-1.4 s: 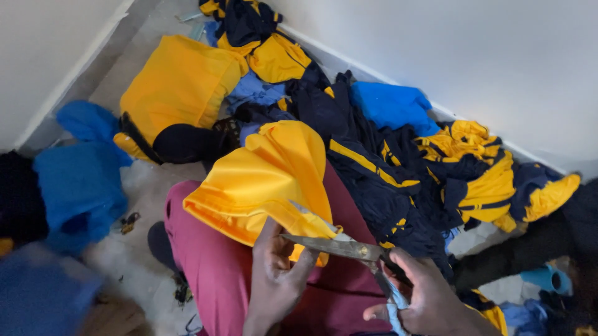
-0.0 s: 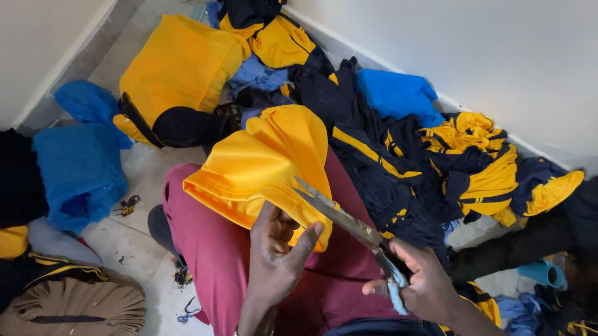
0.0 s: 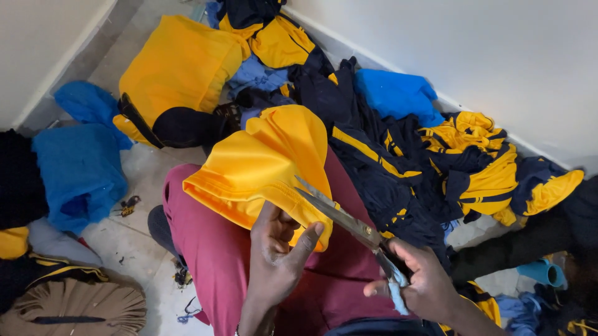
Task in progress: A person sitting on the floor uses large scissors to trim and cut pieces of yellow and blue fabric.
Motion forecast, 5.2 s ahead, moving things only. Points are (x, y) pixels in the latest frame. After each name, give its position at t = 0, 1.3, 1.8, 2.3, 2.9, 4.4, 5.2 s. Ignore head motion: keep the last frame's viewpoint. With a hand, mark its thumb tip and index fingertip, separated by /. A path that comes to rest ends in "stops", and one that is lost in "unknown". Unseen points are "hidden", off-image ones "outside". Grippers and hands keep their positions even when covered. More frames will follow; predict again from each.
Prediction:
large scissors with blue-wrapped handle: (366, 233) (374, 240) (396, 264) (457, 229) (370, 251) (353, 239) (347, 236)
right hand: (361, 290)/(399, 276) (372, 311)/(392, 276) (409, 331)/(404, 266) (502, 320)/(466, 270) (370, 316)/(393, 287) (354, 322)/(388, 276) (348, 306)/(391, 272)

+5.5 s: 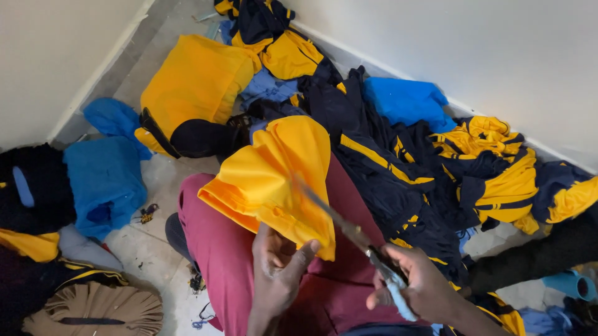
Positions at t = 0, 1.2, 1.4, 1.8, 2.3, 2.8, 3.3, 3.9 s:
large scissors with blue-wrapped handle: (356, 235) (399, 118) (418, 67) (270, 174) (236, 201) (255, 184) (268, 176) (271, 297)
yellow and navy garment: (278, 179) (353, 166) (242, 221) (210, 249) (212, 241) (209, 231) (187, 261) (194, 274)
left hand: (318, 241)/(301, 212) (84, 182)/(96, 164) (69, 288)/(82, 276) outside (171, 260)/(153, 259) (154, 231)/(144, 222) outside/(158, 332) outside/(139, 302)
right hand: (359, 302)/(384, 284) (409, 132)/(415, 127) (179, 241)/(179, 251) (296, 219)/(289, 193) (244, 250)/(243, 234) (258, 232)/(259, 220) (268, 224)/(275, 217) outside/(323, 316)

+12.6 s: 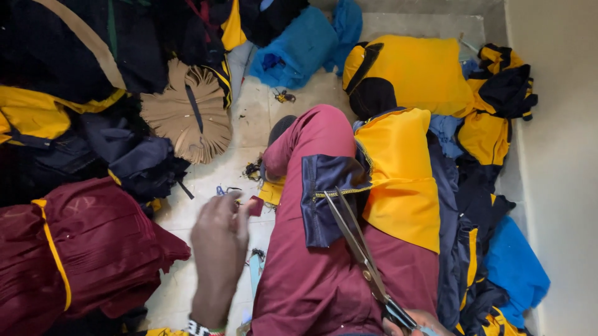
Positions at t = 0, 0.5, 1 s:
left hand: (251, 207)/(238, 200) (320, 206)/(309, 202) (302, 198)/(310, 207)

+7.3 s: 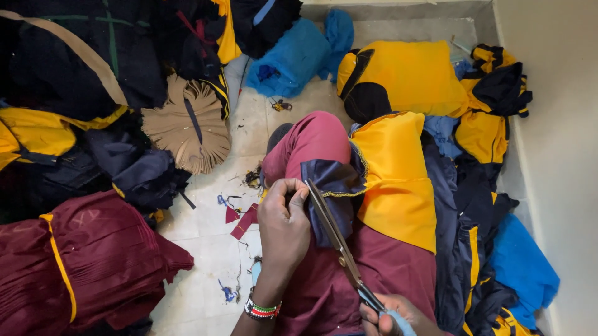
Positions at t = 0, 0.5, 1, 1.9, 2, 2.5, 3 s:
large scissors with blue-wrapped handle: (346, 261) (345, 260) (365, 241) (412, 130) (404, 128) (377, 148) (374, 147)
yellow and navy garment: (385, 182) (385, 183) (388, 182) (375, 177) (375, 173) (399, 173) (400, 172)
left hand: (299, 192)/(306, 193) (298, 192)/(306, 195) (243, 208)/(249, 210) (316, 194)/(323, 184) (313, 203)/(324, 196) (330, 208)/(342, 201) (326, 208)/(329, 213)
right hand: (380, 316)/(373, 317) (375, 316)/(372, 315) (356, 299)/(372, 295) (370, 202)/(389, 193) (366, 201)/(386, 192) (351, 203)/(368, 195) (346, 209)/(363, 199)

